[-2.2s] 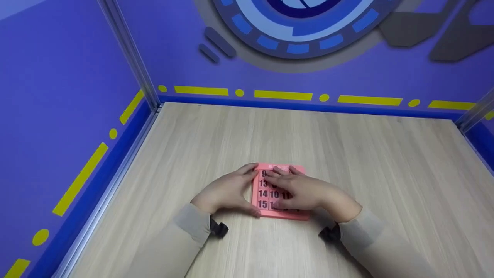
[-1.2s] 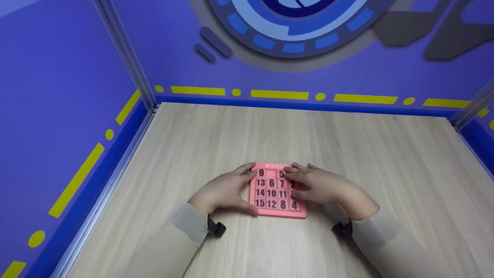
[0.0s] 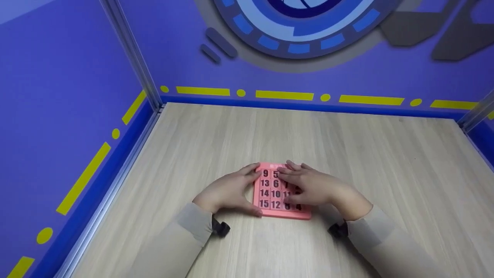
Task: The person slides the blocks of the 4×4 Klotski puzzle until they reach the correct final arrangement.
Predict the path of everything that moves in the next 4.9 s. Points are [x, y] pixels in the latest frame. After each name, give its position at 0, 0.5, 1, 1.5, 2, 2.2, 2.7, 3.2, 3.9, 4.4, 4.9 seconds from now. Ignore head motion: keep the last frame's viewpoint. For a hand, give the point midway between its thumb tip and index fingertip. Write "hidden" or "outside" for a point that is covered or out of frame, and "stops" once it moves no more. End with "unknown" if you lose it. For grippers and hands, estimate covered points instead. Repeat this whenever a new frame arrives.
pink number 1 tile: hidden [296, 176] [293, 176] [287, 176] stops
pink number 2 tile: [297, 186] [297, 186] [297, 186] hidden hidden hidden [297, 185] [297, 184] [297, 183] [296, 175] [296, 176]
right hand: [283, 188] [304, 190] [302, 191] [297, 193] [294, 195] [294, 195] [302, 200] [303, 202] [302, 201] [302, 193] [305, 204]

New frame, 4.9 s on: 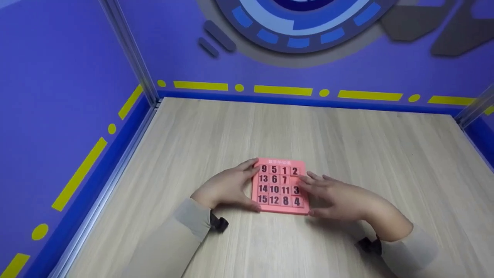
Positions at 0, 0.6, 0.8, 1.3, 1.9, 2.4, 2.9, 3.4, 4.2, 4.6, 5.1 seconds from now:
pink number 4 tile: [297, 202] [297, 202] [297, 202] [297, 202] [297, 202] [297, 201] [297, 195] [296, 191] stops
pink number 8 tile: [286, 201] [286, 201] [286, 201] [286, 201] [286, 201] [286, 201] [286, 201] [286, 201] [286, 200] [290, 200] [297, 201]
right hand: [304, 199] [305, 205] [303, 204] [302, 199] [307, 200] [305, 222] [304, 215] [305, 210] [293, 219] [297, 217] [304, 218]

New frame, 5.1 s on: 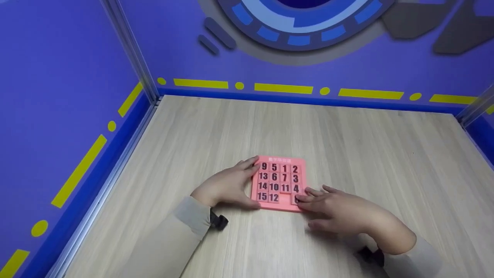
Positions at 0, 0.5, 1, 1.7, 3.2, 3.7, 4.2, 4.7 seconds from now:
pink number 12 tile: [274, 198] [274, 198] [274, 197] [283, 198] hidden hidden [286, 198] [286, 198]
pink number 15 tile: [262, 196] [262, 196] [262, 196] [262, 196] [267, 197] [274, 197] stops
right hand: [303, 216] [292, 208] [284, 213] [291, 212] [273, 210] [280, 210] [273, 199] [272, 203]

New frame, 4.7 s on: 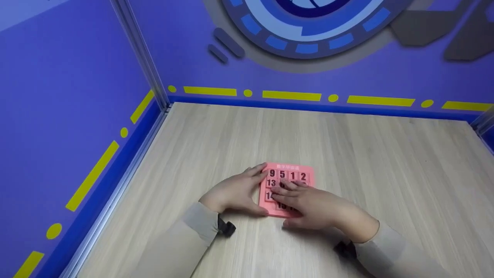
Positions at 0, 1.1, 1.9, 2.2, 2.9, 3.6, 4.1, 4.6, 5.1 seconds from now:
pink number 9 tile: [272, 173] [272, 173] [272, 173] [272, 173] [272, 173] [273, 173] [272, 175] [272, 183] [271, 183]
pink number 13 tile: [271, 183] [271, 183] [271, 185] [271, 188] [270, 192] stops
right hand: [280, 211] [280, 198] [280, 200] [280, 201] [278, 204] [280, 186] [279, 189] [279, 195] [282, 190]

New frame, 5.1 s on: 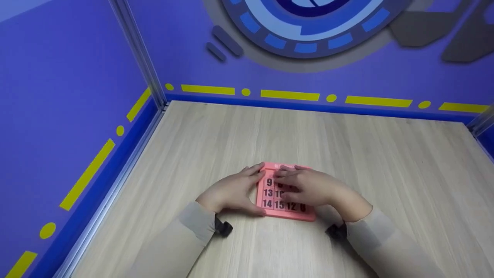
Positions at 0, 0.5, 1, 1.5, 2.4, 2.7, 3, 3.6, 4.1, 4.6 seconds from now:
pink number 5 tile: hidden [279, 174] [274, 174] [269, 174] stops
pink number 1 tile: hidden hidden hidden hidden [290, 174] [288, 174] [281, 174] stops

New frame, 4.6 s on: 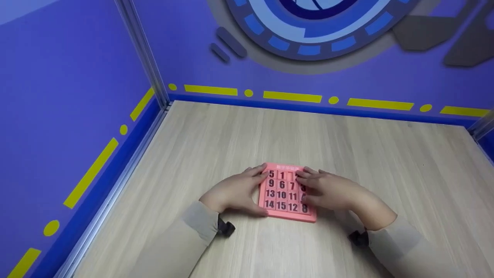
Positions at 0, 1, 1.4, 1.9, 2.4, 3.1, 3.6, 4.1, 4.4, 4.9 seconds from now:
right hand: [301, 191] [301, 194] [307, 202] [310, 204] [308, 198] [308, 197] [312, 214] [313, 215] [312, 211] [311, 205]

